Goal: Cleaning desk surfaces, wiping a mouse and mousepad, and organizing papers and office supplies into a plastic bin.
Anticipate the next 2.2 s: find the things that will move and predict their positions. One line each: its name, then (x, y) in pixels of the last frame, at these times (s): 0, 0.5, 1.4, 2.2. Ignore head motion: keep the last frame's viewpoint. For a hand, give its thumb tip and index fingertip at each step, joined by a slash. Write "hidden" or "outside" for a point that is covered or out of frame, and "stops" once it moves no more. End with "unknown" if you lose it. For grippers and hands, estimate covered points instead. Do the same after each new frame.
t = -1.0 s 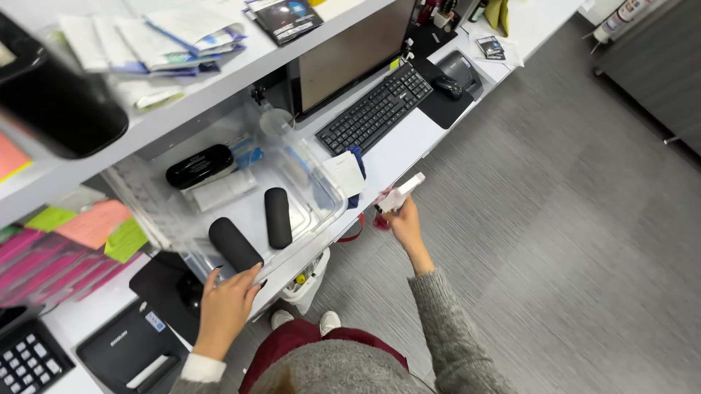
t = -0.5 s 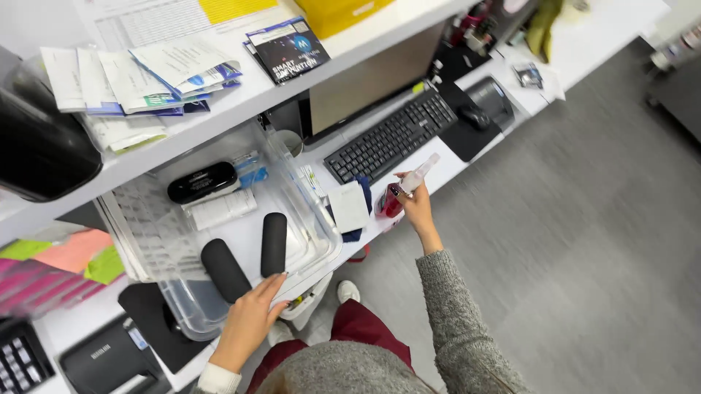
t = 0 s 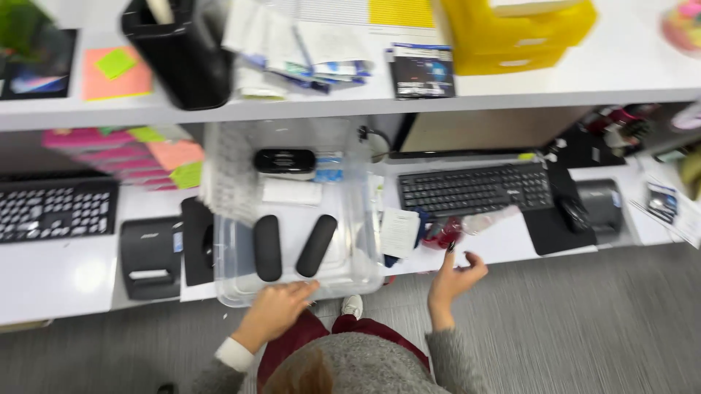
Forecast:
blue and white wipe packets: (329, 170) (329, 170) (339, 197) (411, 242)
left hand: (309, 304)/(316, 281) (311, 265)/(315, 242) (335, 200)/(336, 181) (346, 211)/(354, 207)
right hand: (451, 252)/(469, 253) (372, 248)/(377, 225) (400, 287)/(409, 269) (413, 251)/(412, 242)

